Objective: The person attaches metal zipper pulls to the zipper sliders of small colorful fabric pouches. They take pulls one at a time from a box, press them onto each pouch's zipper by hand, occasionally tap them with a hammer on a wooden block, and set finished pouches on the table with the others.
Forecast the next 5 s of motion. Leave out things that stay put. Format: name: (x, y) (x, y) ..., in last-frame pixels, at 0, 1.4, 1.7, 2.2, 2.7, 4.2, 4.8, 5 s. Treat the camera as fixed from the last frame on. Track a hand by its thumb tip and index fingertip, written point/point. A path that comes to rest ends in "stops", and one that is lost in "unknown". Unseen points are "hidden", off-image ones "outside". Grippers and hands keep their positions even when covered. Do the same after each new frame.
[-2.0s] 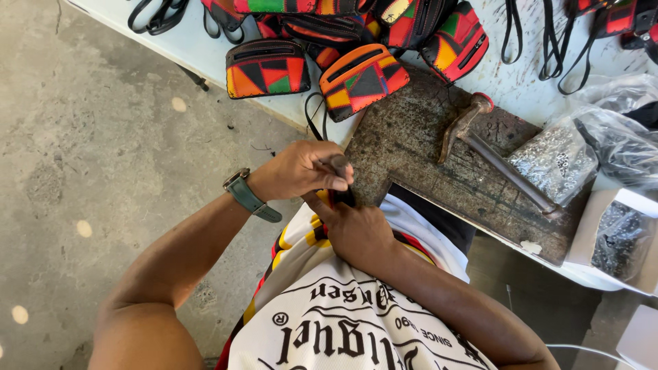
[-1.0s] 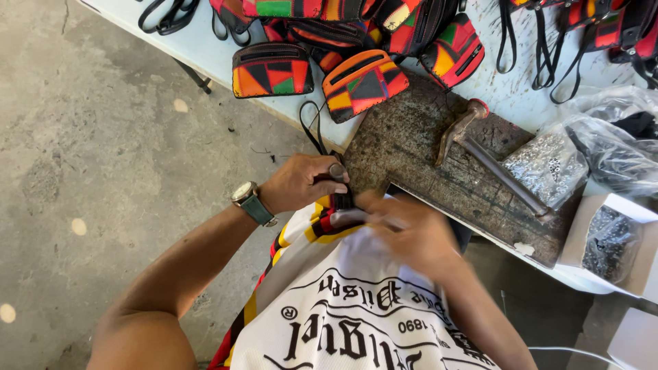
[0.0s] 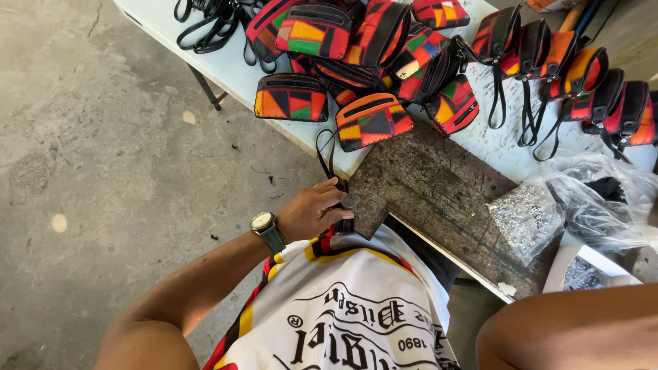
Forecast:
steel punch rod: (347, 201) (304, 137) (479, 262) (438, 216) (386, 170) (485, 126) stops
patchwork pouch with wrist strap: (342, 214) (345, 177) (474, 167) (641, 128) outside outside stops
red patchwork pouch with yellow corner: (440, 12) (440, 12) (440, 12) (440, 12) (440, 12) (445, 13) (452, 8) (507, 61)
left hand: (348, 217)/(335, 209) (328, 156)/(327, 149) (464, 264)/(483, 243) (426, 222)/(433, 207) (395, 172)/(392, 165) (481, 23)/outside outside (488, 47)/(488, 42)
right hand: (644, 280)/outside (403, 246)/(376, 224) (490, 212)/(454, 174) (622, 163)/(620, 144) outside (652, 220)/outside (647, 232)/(656, 231) (585, 202)/(608, 193)

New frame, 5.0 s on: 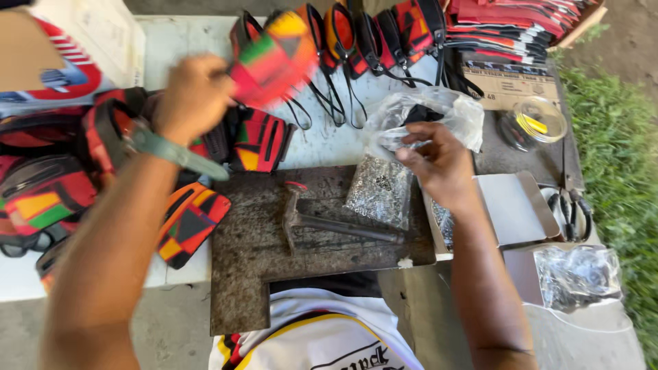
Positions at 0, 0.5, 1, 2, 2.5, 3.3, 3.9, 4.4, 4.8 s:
red patchwork pouch with yellow corner: (272, 62) (331, 161) (274, 210) (282, 210) (309, 191) (315, 197) (312, 196) (306, 169) (292, 187)
left hand: (229, 81)/(228, 73) (295, 191)/(289, 142) (282, 213)/(260, 189) (290, 222)/(269, 204) (312, 198)/(292, 180) (325, 207)/(299, 189) (321, 205)/(295, 187) (332, 162)/(315, 143) (313, 185)/(295, 165)
right hand: (402, 153)/(412, 132) (330, 198)/(335, 177) (376, 183)/(380, 178) (374, 179)/(378, 180) (369, 188)/(371, 181) (336, 212)/(352, 200) (335, 217)/(349, 201) (376, 186)/(376, 178) (407, 237)/(405, 231)

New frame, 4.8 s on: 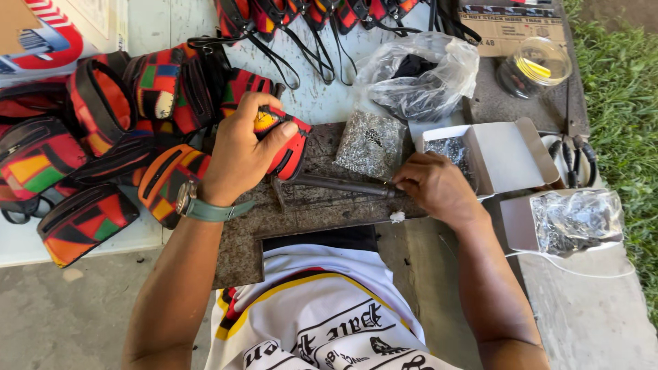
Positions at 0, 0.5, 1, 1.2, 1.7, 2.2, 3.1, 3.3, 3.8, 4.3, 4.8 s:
red patchwork pouch with yellow corner: (283, 141) (295, 155) (290, 151) (303, 146) (319, 151) (323, 152) (320, 147) (313, 150) (276, 154) (273, 159) (318, 149)
left hand: (295, 125)/(276, 106) (307, 142)/(289, 122) (299, 136)/(279, 116) (309, 130)/(288, 113) (326, 132)/(303, 118) (329, 139)/(306, 121) (331, 145)/(306, 122) (322, 156)/(297, 125) (280, 149)/(263, 127) (276, 146)/(256, 136) (319, 141)/(297, 123)
right hand: (399, 184)/(397, 177) (394, 188)/(381, 181) (396, 167)/(396, 163) (368, 150)/(375, 142) (343, 146)/(366, 136) (349, 151)/(371, 142) (344, 158)/(365, 144) (336, 159)/(354, 148) (352, 139)/(355, 131) (370, 128)/(377, 126) (353, 134)/(364, 122)

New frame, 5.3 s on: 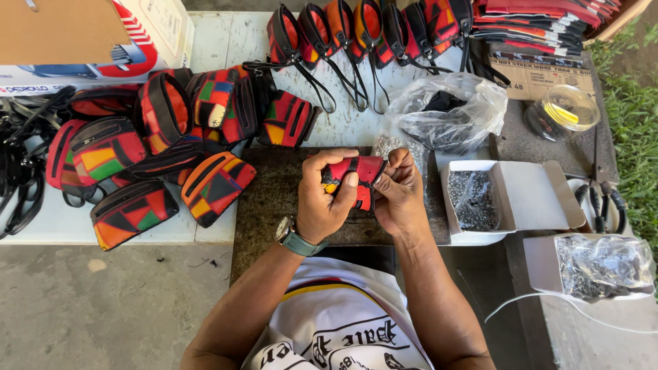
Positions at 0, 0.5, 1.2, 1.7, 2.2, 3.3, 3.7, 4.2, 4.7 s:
red patchwork pouch with yellow corner: (355, 179) (348, 171) (331, 212) (349, 131) stops
black wrist strap with metal ring: hidden hidden hidden hidden (248, 65) (297, 163) (327, 185) (323, 190) (326, 191)
small black leather tab: hidden hidden hidden hidden hidden hidden hidden (448, 82) (373, 146)
left hand: (353, 174)/(337, 157) (344, 175)/(331, 165) (335, 202)/(340, 194) (256, 89)/(252, 81) (243, 71)/(237, 67) (297, 143)/(297, 126) (321, 156)/(321, 153) (323, 163)/(323, 161) (326, 164)/(322, 158)
right hand: (376, 174)/(392, 160) (360, 173)/(380, 162) (335, 219)/(348, 202) (363, 138)/(368, 118) (361, 146)/(359, 126) (455, 119)/(458, 112) (436, 110)/(441, 96) (460, 93)/(462, 86) (388, 155)/(387, 143)

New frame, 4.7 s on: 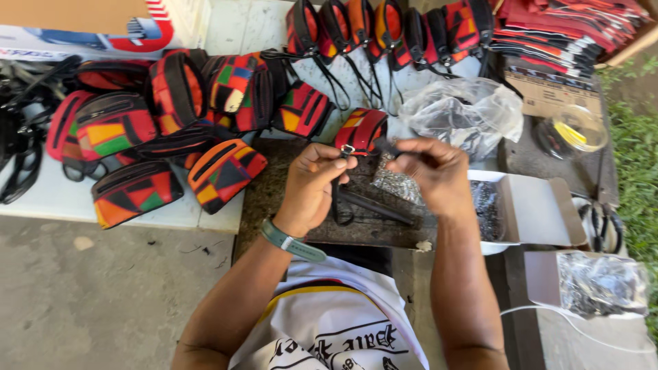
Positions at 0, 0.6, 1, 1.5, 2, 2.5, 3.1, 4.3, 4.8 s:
black wrist strap with metal ring: (338, 189) (338, 198) (345, 202) (346, 212) (338, 229) (324, 258) (349, 239) (348, 214) (392, 247)
small black leather tab: (389, 148) (355, 175) (358, 186) (361, 183) (363, 189) (352, 222) (365, 209) (371, 216) (406, 198)
left hand: (341, 162)/(337, 156) (341, 172)/(334, 164) (343, 187)/(342, 177) (341, 188)/(342, 173) (354, 203)/(356, 181) (340, 231)/(341, 216) (359, 220)/(359, 201) (359, 225)/(354, 196) (389, 177)/(390, 160)
right hand: (402, 158)/(403, 147) (356, 188)/(362, 178) (364, 197)/(372, 193) (366, 192)/(376, 188) (364, 197)/(376, 195) (351, 226)/(367, 226) (369, 218)/(381, 213) (368, 233)/(371, 208) (407, 204)/(405, 200)

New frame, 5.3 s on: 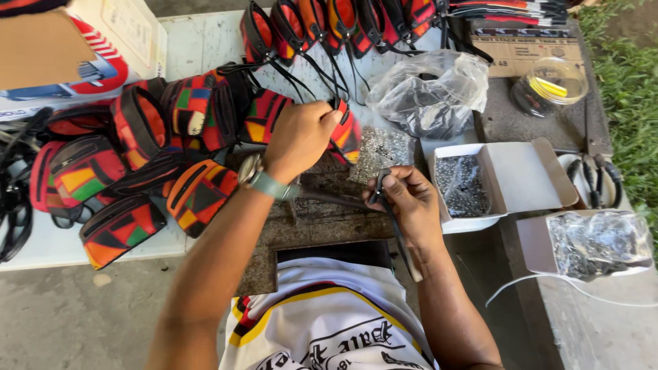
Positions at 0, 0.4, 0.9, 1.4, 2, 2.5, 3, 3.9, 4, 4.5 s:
red patchwork pouch with yellow corner: (343, 134) (335, 155) (336, 153) (342, 169) (348, 169) (348, 164) (349, 173) (342, 160) stops
black wrist strap with metal ring: (397, 228) (378, 217) (368, 220) (348, 248) (353, 237) (356, 232) (351, 247) (361, 235) (359, 236) (352, 241)
small black leather tab: (383, 177) (368, 166) (347, 181) (333, 189) (343, 187) (346, 182) (347, 192) (338, 184) stops
left hand: (337, 124)/(327, 133) (312, 159)/(317, 168) (340, 179)/(341, 182) (332, 174)/(327, 182) (340, 174)/(339, 185) (338, 169)/(331, 187) (338, 179)/(332, 197) (331, 177)/(336, 165) (330, 175)/(335, 166) (331, 173)/(331, 179)
right hand: (388, 177)/(385, 177) (373, 168)/(372, 167) (356, 181)/(373, 177) (403, 179)/(407, 171) (466, 187)/(466, 188) (425, 191)/(423, 183) (361, 206)/(361, 209) (378, 219)/(376, 211) (380, 218)/(378, 210) (377, 208)/(378, 201)

